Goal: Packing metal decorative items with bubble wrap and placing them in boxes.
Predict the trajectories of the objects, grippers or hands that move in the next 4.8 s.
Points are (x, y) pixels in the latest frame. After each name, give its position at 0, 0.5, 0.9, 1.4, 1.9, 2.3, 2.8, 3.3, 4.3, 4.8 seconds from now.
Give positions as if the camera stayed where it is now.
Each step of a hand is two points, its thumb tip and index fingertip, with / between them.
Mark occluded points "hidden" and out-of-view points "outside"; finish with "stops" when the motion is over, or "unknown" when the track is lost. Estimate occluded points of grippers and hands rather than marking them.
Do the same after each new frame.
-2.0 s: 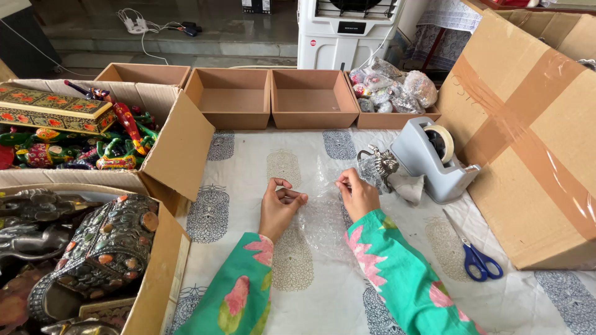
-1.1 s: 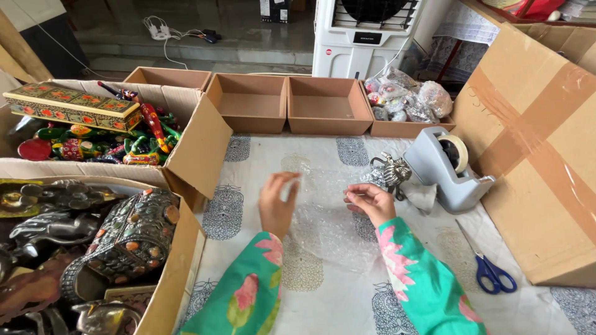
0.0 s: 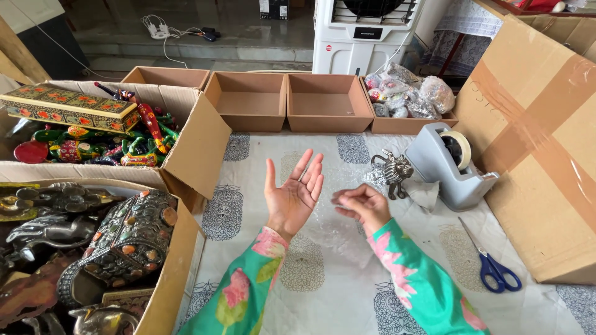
clear bubble wrap sheet: (337, 216) (335, 215) (332, 223) (332, 219) (332, 219) (338, 217) (345, 221) (345, 219) (345, 218) (348, 208)
metal lion figurine: (393, 171) (393, 171) (393, 171) (393, 171) (395, 171) (405, 172) (362, 186) (348, 206) (350, 212) (350, 212)
left hand: (266, 158)/(311, 150) (260, 168)/(311, 156) (325, 173)/(335, 165) (315, 176)/(312, 172) (236, 186)/(234, 177) (325, 238)/(330, 204) (346, 247)/(317, 177) (330, 248)/(309, 174) (300, 249)/(303, 240) (304, 213)/(303, 207)
right hand: (346, 199)/(350, 198) (328, 209)/(321, 200) (352, 192)/(350, 183) (363, 189)/(360, 175) (393, 177)/(413, 155) (408, 175)/(426, 159) (380, 180)/(376, 166) (365, 194)/(361, 186) (359, 287)/(353, 260) (381, 210)/(376, 205)

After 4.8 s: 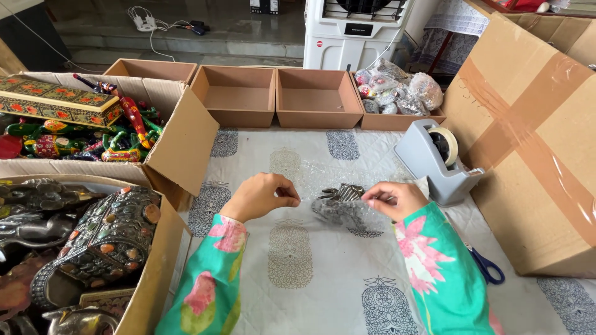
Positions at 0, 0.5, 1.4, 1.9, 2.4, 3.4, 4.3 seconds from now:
left hand: (296, 206)/(295, 201) (312, 218)/(302, 204) (304, 227)/(304, 213) (286, 227)/(294, 212) (317, 177)/(315, 172) (330, 213)/(335, 196) (333, 194)/(323, 188)
right hand: (371, 203)/(367, 198) (373, 197)/(377, 187) (374, 206)/(386, 209) (374, 204)/(383, 208) (372, 203)/(382, 207) (347, 213)/(350, 203) (350, 206)/(350, 201)

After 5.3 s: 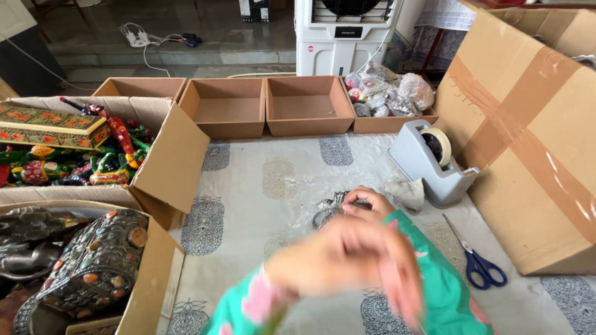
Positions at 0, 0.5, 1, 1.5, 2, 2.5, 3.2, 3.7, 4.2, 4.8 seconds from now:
clear bubble wrap sheet: (324, 205) (329, 211) (328, 209) (333, 214) (332, 216) (335, 218) (336, 221) (339, 221) stops
right hand: (348, 210)/(348, 208) (348, 207)/(348, 206) (347, 208)/(347, 207) (346, 210)/(346, 206) (343, 213)/(347, 208) (343, 211)/(359, 181) (344, 210)/(348, 204) (348, 215)/(347, 194) (355, 206)/(349, 187) (349, 204)/(349, 192)

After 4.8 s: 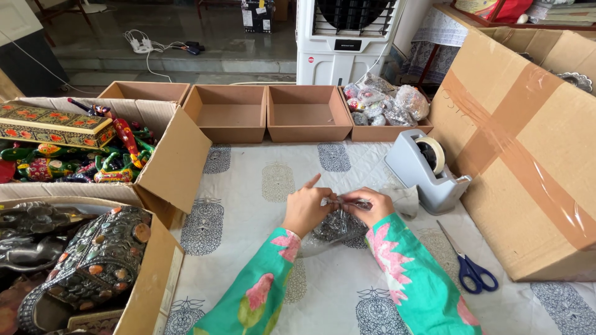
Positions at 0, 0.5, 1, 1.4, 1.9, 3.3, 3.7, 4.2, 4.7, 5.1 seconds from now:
left hand: (338, 206)/(333, 198) (339, 211)/(334, 203) (336, 209)/(332, 204) (328, 210)/(332, 209) (336, 221)/(332, 214) (342, 216)/(334, 192) (335, 221)/(338, 209) (334, 215)/(337, 205) (335, 216)/(337, 210) (338, 212)/(340, 209)
right hand: (344, 207)/(344, 196) (347, 205)/(349, 193) (348, 229)/(346, 219) (349, 228)/(338, 217) (348, 222)/(341, 209) (347, 220)/(345, 214) (347, 221)/(345, 214) (348, 221)/(347, 214) (348, 220)/(350, 213) (446, 163)/(447, 160)

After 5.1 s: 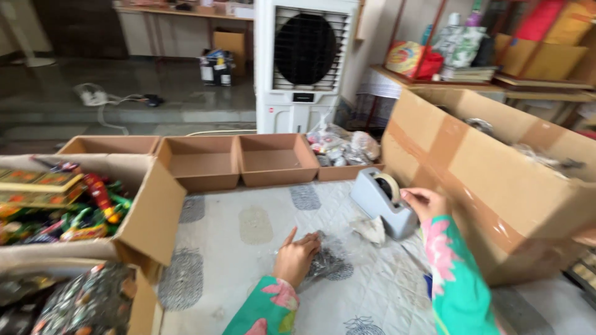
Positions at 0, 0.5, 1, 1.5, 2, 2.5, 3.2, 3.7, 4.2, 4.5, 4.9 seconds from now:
strip of clear tape: hidden hidden hidden hidden hidden hidden hidden hidden (416, 220) (383, 218) (326, 242)
right hand: (402, 195)/(401, 192) (404, 205)/(411, 205) (409, 197)/(410, 198) (417, 196)/(419, 199) (398, 199)/(409, 202) (408, 196)/(411, 198) (421, 216)/(432, 207) (420, 220)/(433, 218) (416, 225)/(428, 223) (387, 218)/(397, 216) (327, 241)/(337, 240)

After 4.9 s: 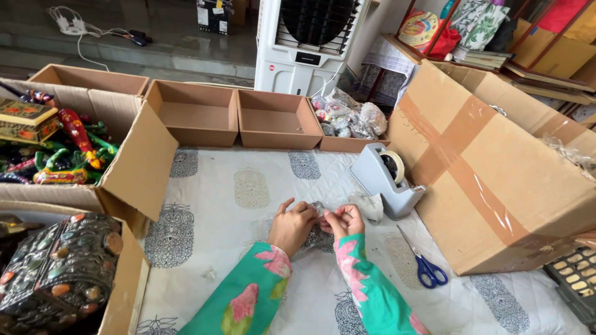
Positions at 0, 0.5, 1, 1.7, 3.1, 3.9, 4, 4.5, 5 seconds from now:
clear bubble wrap sheet: (318, 229) (318, 227) (319, 227) (320, 230) (324, 228) (319, 234) (312, 247) (308, 237) (330, 231)
metal lion figurine: (317, 233) (317, 233) (317, 233) (317, 233) (318, 228) (314, 237) (309, 243) (305, 240) (325, 227)
left hand: (315, 220)/(315, 217) (317, 218)/(313, 208) (317, 220)/(314, 207) (315, 221)/(317, 216) (320, 223)/(315, 217) (318, 217)/(307, 216) (312, 213)/(302, 213) (310, 216)/(291, 200) (325, 211)/(324, 208)
right hand: (327, 212)/(337, 212) (324, 209)/(335, 211) (322, 214)/(333, 212) (335, 223)/(325, 216) (347, 210)/(356, 214) (323, 226)/(331, 216) (323, 225)/(331, 214) (325, 221)/(326, 208) (340, 215)/(343, 194)

